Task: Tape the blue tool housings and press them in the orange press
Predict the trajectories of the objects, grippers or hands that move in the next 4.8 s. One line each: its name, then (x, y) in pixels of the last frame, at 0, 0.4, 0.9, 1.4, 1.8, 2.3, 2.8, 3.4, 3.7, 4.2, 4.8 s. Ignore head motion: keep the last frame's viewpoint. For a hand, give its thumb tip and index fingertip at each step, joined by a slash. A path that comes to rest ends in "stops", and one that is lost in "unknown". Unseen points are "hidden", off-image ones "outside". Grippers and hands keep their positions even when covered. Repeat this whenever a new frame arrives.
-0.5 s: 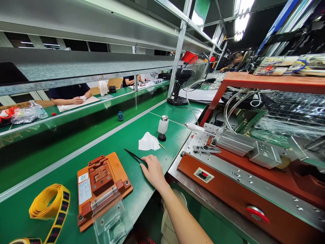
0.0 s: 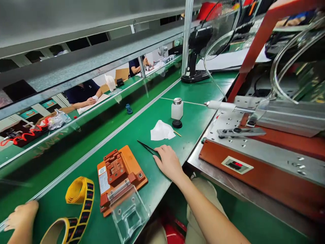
blue tool housing: (129, 109) (129, 109) (129, 109) (127, 110) (112, 131) (108, 161) (114, 166) stops
black tweezers: (149, 149) (151, 148) (152, 147) (150, 150) (150, 150) (136, 148) (136, 148) (148, 150) (149, 149) (149, 149) (147, 136)
yellow label tape roll: (74, 213) (74, 213) (74, 213) (74, 213) (74, 213) (74, 213) (74, 213) (74, 213) (76, 204) (78, 207) (73, 210)
clear hinged jig cover: (130, 213) (130, 213) (130, 213) (130, 213) (130, 213) (130, 213) (130, 213) (118, 176) (120, 177) stops
right hand: (155, 155)/(154, 151) (156, 158)/(149, 152) (155, 160)/(152, 155) (153, 164)/(152, 157) (155, 154)/(151, 148) (110, 172)/(102, 149) (117, 181)/(107, 158) (153, 155)/(155, 148) (154, 154)/(156, 150) (155, 153)/(156, 151) (151, 143)/(153, 141)

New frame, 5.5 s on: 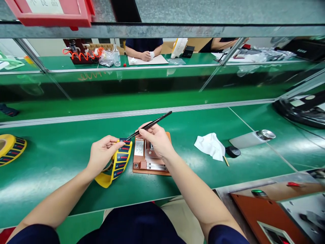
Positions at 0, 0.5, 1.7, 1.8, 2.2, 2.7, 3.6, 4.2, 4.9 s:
black tweezers: (150, 125) (178, 125) (176, 127) (177, 127) (177, 127) (177, 128) (196, 134) (188, 154) (188, 154)
yellow label tape roll: (116, 163) (111, 158) (107, 153) stops
clear hinged jig cover: (155, 157) (155, 157) (155, 157) (155, 157) (155, 157) (155, 157) (156, 152) (156, 187) (157, 187)
small black and red label: (125, 141) (154, 137) (160, 143) (160, 143) (160, 142) (160, 142) (159, 144) stops
left hand: (124, 143)/(119, 143) (132, 134)/(123, 135) (152, 174)/(159, 162) (152, 174)/(158, 162) (152, 174)/(158, 162) (153, 173)/(158, 161) (159, 156)/(154, 135) (156, 200)/(165, 197) (156, 200)/(165, 198)
right hand: (139, 130)/(141, 128) (164, 130)/(165, 129) (167, 132)/(167, 133) (167, 133)/(167, 133) (167, 133)/(167, 134) (167, 133)/(167, 134) (188, 142)/(186, 140) (163, 153)/(155, 147) (157, 144)/(150, 145)

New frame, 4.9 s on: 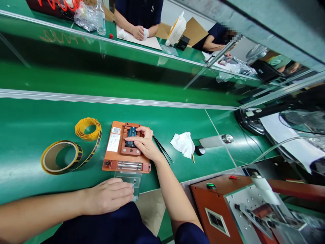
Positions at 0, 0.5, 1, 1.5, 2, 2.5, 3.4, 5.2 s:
blue tool housing: (131, 137) (133, 140) (161, 160) (146, 158) (140, 151) (169, 160) outside hidden
small black and red label: (133, 145) (132, 147) (139, 154) (152, 168) (164, 171) (174, 173) hidden hidden
left hand: (124, 200)/(134, 198) (119, 168)/(128, 161) (160, 147)/(158, 131) (151, 133)/(152, 135) (148, 131)/(143, 138) (158, 139)/(159, 135) outside outside
right hand: (134, 141)/(127, 140) (129, 147)/(138, 139) (158, 156)/(157, 156) (155, 144)/(137, 151) (140, 150)/(137, 146) (153, 165)/(167, 148) outside unknown

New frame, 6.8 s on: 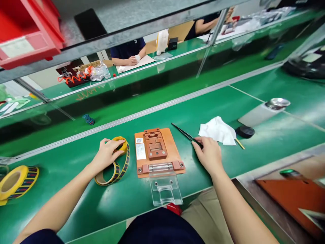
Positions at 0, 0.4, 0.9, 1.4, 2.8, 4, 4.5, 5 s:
black tweezers: (187, 135) (188, 137) (192, 136) (194, 136) (197, 141) stops
yellow label tape roll: (114, 161) (118, 155) (123, 159) stops
left hand: (122, 150)/(124, 142) (122, 137)/(121, 129) (139, 157)/(137, 148) (149, 127)/(149, 130) (152, 129)/(150, 131) (153, 129)/(154, 134) stops
right hand: (194, 142)/(195, 140) (197, 143)/(194, 141) (199, 144)/(198, 141) (199, 144)/(200, 140) (158, 132)/(158, 131) (161, 132)/(159, 132) stops

